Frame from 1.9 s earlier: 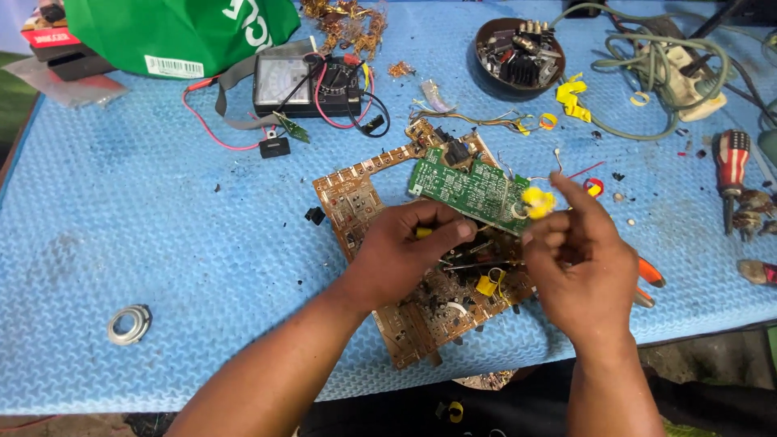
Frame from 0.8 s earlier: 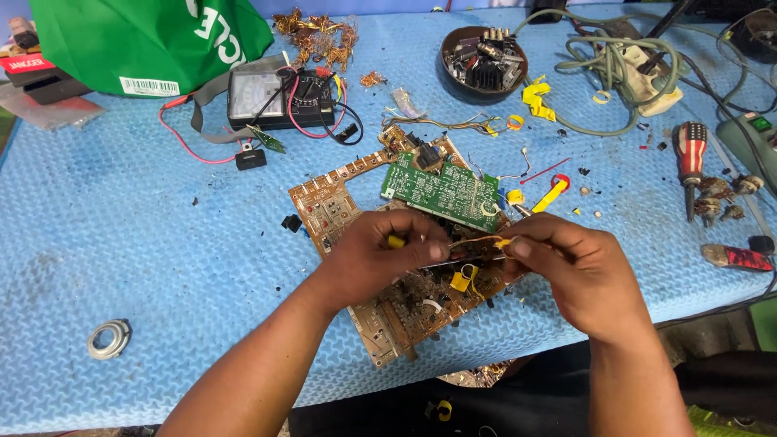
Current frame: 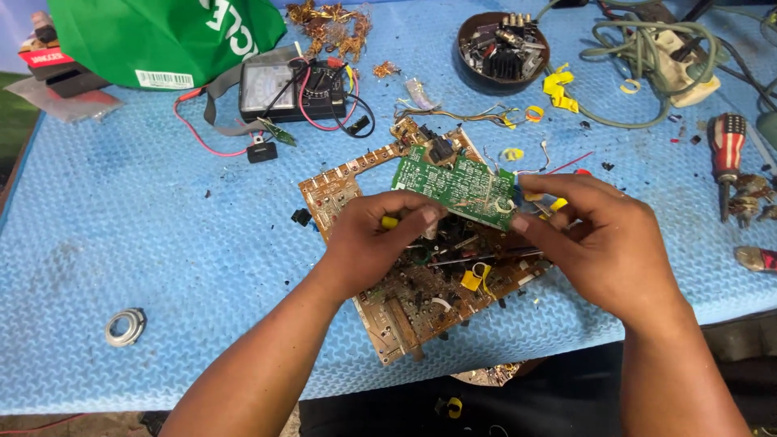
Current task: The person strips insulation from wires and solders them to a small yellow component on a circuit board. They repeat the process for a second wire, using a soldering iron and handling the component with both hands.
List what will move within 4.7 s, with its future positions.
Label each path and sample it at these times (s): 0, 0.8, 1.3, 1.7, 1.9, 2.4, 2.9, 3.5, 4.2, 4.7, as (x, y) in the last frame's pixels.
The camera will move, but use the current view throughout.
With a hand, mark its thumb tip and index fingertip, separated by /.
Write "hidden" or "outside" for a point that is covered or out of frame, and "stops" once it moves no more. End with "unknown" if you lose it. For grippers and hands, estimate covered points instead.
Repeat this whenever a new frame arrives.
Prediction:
small yellow-taped coil component: (388, 222) (406, 228) (417, 231) (451, 230) (477, 261) (485, 298) (474, 289) (475, 297) (489, 307) (448, 280)
left hand: (433, 213)/(441, 222) (421, 215)/(435, 195) (446, 233)/(449, 225) (452, 252)/(470, 200) (474, 279)/(479, 245) (490, 317)/(492, 282) (473, 306)/(479, 267) (468, 307)/(476, 286) (490, 322)/(491, 284) (453, 294)/(450, 266)
right hand: (517, 225)/(518, 191) (429, 4)/outside (511, 158)/(507, 137) (523, 297)/(528, 256) (503, 308)/(510, 267) (491, 307)/(491, 269) (492, 315)/(495, 274) (489, 313)/(492, 282) (506, 317)/(507, 299) (599, 238)/(587, 241)

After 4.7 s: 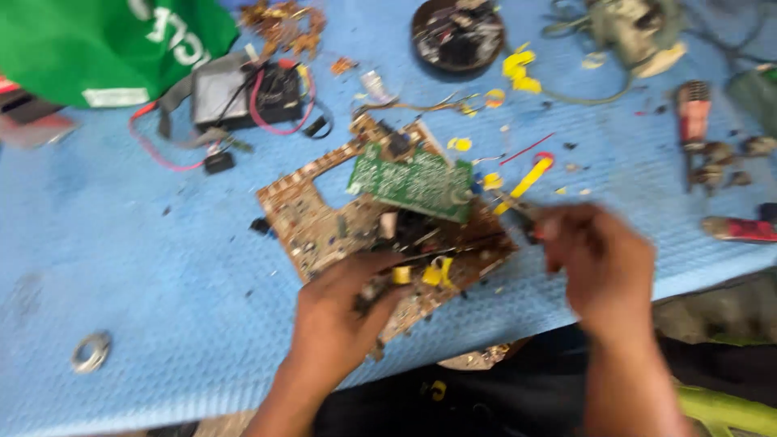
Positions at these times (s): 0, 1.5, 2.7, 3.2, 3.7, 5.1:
blue-handled soldering iron: hidden (546, 310) (505, 329) (501, 330) (497, 332) (495, 336)
left hand: (406, 288)/(401, 261) (397, 276)/(387, 247) (390, 280)/(386, 250) (389, 279)/(385, 250) (390, 280)/(384, 251) (389, 280)/(380, 255)
right hand: (553, 219)/(544, 223) (615, 360)/(589, 313) (552, 383)/(534, 340) (545, 384)/(529, 341) (542, 386)/(526, 344) (535, 391)/(519, 349)

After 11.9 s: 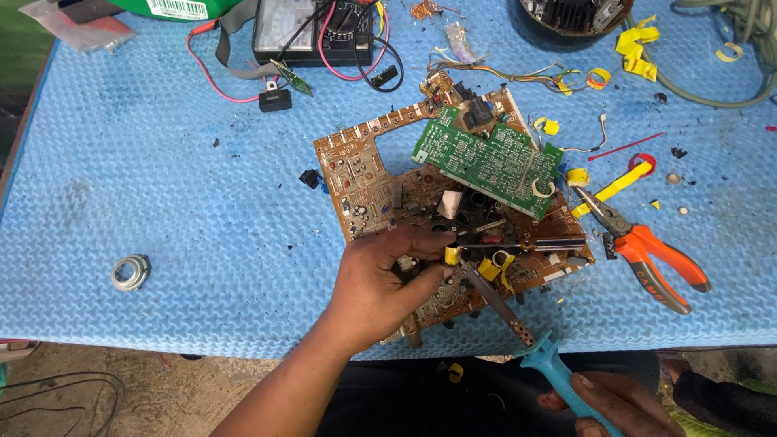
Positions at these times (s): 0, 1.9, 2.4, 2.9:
right hand: (580, 426)/(570, 372) outside/(567, 385) outside/(569, 386) (570, 421)/(566, 374)

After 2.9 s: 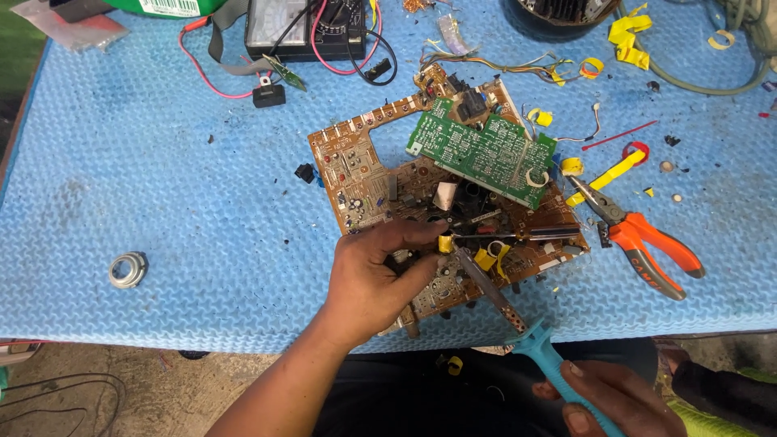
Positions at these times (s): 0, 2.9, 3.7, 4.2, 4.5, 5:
small yellow-taped coil component: (446, 244) hidden (445, 237) (455, 210) (451, 228) (449, 237)
blue-handled soldering iron: (533, 340) outside hidden hidden hidden hidden
right hand: (568, 409)/(563, 363) outside outside unknown

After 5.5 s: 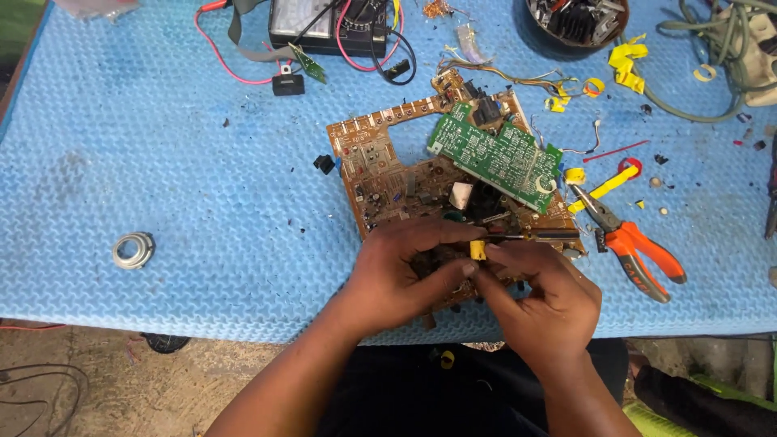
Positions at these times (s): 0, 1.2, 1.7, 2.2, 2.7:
small yellow-taped coil component: (477, 249) (473, 265) (476, 267) (476, 269) (473, 277)
left hand: (470, 263)/(482, 233) (467, 267)/(482, 249) (471, 269)/(484, 260) (470, 272)/(486, 260) (470, 277)/(477, 273)
right hand: (474, 268)/(493, 250) (475, 279)/(482, 257) (469, 288)/(484, 266) (471, 291)/(488, 266) (467, 296)/(469, 260)

